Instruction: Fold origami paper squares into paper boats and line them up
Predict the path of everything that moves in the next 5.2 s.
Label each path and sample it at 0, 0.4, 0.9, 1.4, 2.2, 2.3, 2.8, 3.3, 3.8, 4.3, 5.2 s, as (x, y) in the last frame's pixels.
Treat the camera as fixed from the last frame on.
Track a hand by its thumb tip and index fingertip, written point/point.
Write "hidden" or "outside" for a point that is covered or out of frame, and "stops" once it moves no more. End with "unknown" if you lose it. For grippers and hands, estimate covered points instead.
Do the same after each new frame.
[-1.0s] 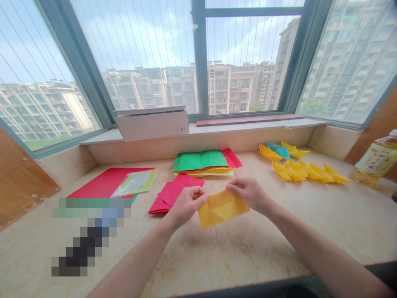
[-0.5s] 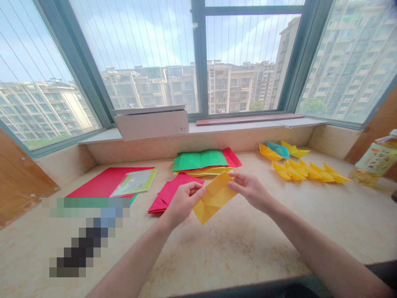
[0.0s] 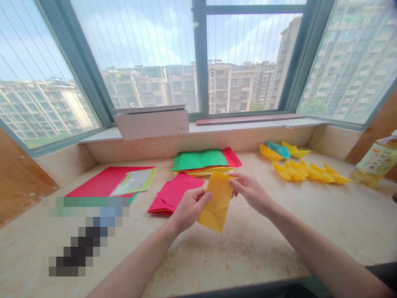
yellow origami paper sheet: (216, 201) (223, 217) (222, 216) (222, 214) (222, 212) (223, 209) (223, 204) (224, 198) (224, 200) (214, 190) (211, 190)
left hand: (215, 195)/(218, 198) (215, 195)/(214, 207) (211, 191)/(210, 201) (212, 190)/(211, 199) (212, 194)/(209, 208) (216, 197)/(213, 211) (218, 200)/(212, 215) (221, 202)/(221, 218) (219, 201)/(223, 212) (210, 186)/(206, 178) (210, 190)/(215, 184)
right hand: (228, 182)/(222, 182) (223, 192)/(222, 199) (222, 194)/(223, 200) (222, 194)/(222, 198) (224, 191)/(224, 197) (225, 189)/(225, 195) (228, 184)/(228, 189) (232, 177)/(233, 184) (229, 181)/(231, 188) (226, 183)/(218, 186) (230, 185)/(225, 184)

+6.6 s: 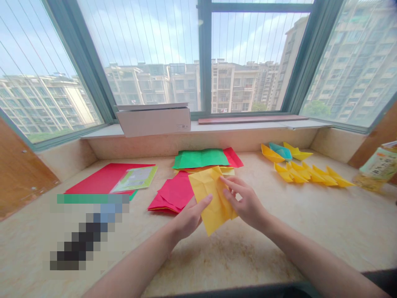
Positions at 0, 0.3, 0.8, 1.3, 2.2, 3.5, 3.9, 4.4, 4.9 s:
yellow origami paper sheet: (213, 199) (216, 195) (220, 198) (216, 201) (220, 205) (218, 193) (218, 189) stops
left hand: (214, 196)/(219, 181) (203, 186)/(218, 177) (212, 194)/(210, 175) (220, 197)/(218, 189) (224, 213)/(222, 199) (207, 185)/(206, 192) (207, 185)/(204, 182) (211, 188)/(206, 186) (206, 185)/(204, 184)
right hand: (225, 191)/(218, 179) (228, 188)/(223, 174) (222, 199)/(211, 191) (221, 200)/(213, 192) (224, 191)/(223, 180) (228, 185)/(225, 182) (229, 183)/(225, 180) (228, 182)/(222, 182) (231, 186)/(225, 182)

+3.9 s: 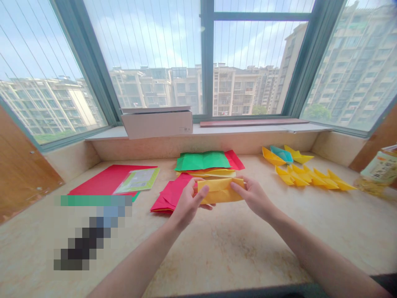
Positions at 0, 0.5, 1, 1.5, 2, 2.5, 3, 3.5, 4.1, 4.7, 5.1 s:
yellow origami paper sheet: (220, 190) (221, 192) (219, 191) (219, 189) (220, 190) (225, 192) (225, 190) (226, 192) (225, 196) (227, 189) (228, 189)
left hand: (210, 186)/(207, 183) (213, 189)/(208, 187) (208, 186)/(207, 185) (208, 184)/(208, 184) (204, 189)/(209, 185) (219, 200)/(215, 202) (224, 201)/(220, 198) (228, 208)/(225, 209) (230, 212)/(227, 213) (230, 208)/(225, 212) (229, 206)/(225, 212)
right hand: (231, 184)/(228, 181) (230, 184)/(225, 183) (234, 188)/(227, 184) (236, 188)/(225, 184) (240, 191)/(235, 188) (241, 183)/(243, 187) (229, 186)/(221, 184) (229, 190)/(219, 190) (239, 178)/(227, 182) (233, 181)/(224, 189) (242, 174)/(231, 178)

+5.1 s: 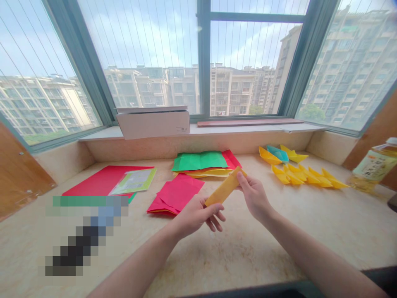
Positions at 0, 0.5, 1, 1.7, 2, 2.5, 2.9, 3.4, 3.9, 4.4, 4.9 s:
yellow origami paper sheet: (225, 189) (222, 194) (220, 201) (214, 199) (213, 204) (214, 211) (218, 214) (218, 208) stops
left hand: (226, 206)/(223, 212) (221, 198)/(220, 197) (223, 202)/(220, 201) (218, 194)/(220, 194) (220, 198)/(220, 200) (215, 192)/(221, 200) (206, 187)/(221, 199) (217, 193)/(221, 195) (212, 189)/(218, 199) (212, 188)/(213, 198) (218, 194)/(219, 194)
right hand: (239, 174)/(228, 178) (224, 187)/(219, 191) (228, 185)/(225, 197) (218, 194)/(214, 192) (219, 193)/(214, 190) (222, 195)/(212, 190) (224, 197)/(215, 195) (227, 194)/(215, 186) (220, 193)/(217, 183) (221, 193)/(218, 186) (221, 192)/(220, 179)

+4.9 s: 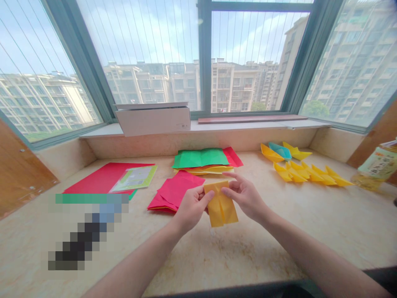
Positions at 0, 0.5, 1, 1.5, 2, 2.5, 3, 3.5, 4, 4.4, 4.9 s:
yellow origami paper sheet: (220, 204) (216, 194) (222, 197) (215, 199) (217, 202) (217, 196) (217, 191) (219, 191) (221, 192) (214, 187) (215, 193)
left hand: (218, 192)/(220, 191) (214, 188)/(212, 189) (226, 208)/(226, 204) (220, 195)/(221, 193) (216, 190)/(222, 191) (213, 186)/(218, 188) (215, 188)/(218, 187) (216, 189)/(218, 188) (212, 188)/(215, 186) (217, 190)/(210, 189) (223, 200)/(222, 201)
right hand: (222, 189)/(221, 176) (221, 194)/(221, 173) (223, 189)/(223, 179) (225, 193)/(215, 188) (228, 200)/(212, 192) (227, 200)/(212, 187) (223, 190)/(222, 173) (223, 189)/(220, 184) (227, 192)/(223, 192) (228, 181)/(217, 177) (225, 186)/(219, 194)

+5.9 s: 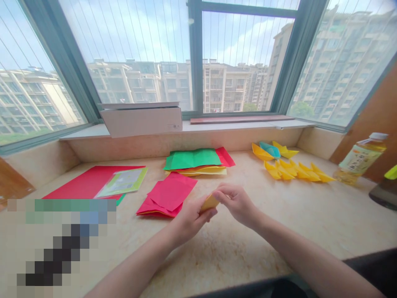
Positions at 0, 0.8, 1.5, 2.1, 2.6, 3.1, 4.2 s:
yellow origami paper sheet: (210, 203) (211, 203) (213, 196) (206, 198) (203, 192) (203, 202) (211, 196)
left hand: (217, 210)/(212, 216) (217, 207)/(212, 218) (211, 199)/(206, 218) (212, 201)/(210, 195) (202, 188)/(198, 180) (206, 192)/(206, 195) (207, 201)/(208, 187)
right hand: (214, 192)/(218, 206) (216, 192)/(222, 213) (224, 185)/(222, 207) (213, 191)/(208, 209) (214, 192)/(209, 179) (210, 196)/(206, 197) (222, 180)/(217, 180)

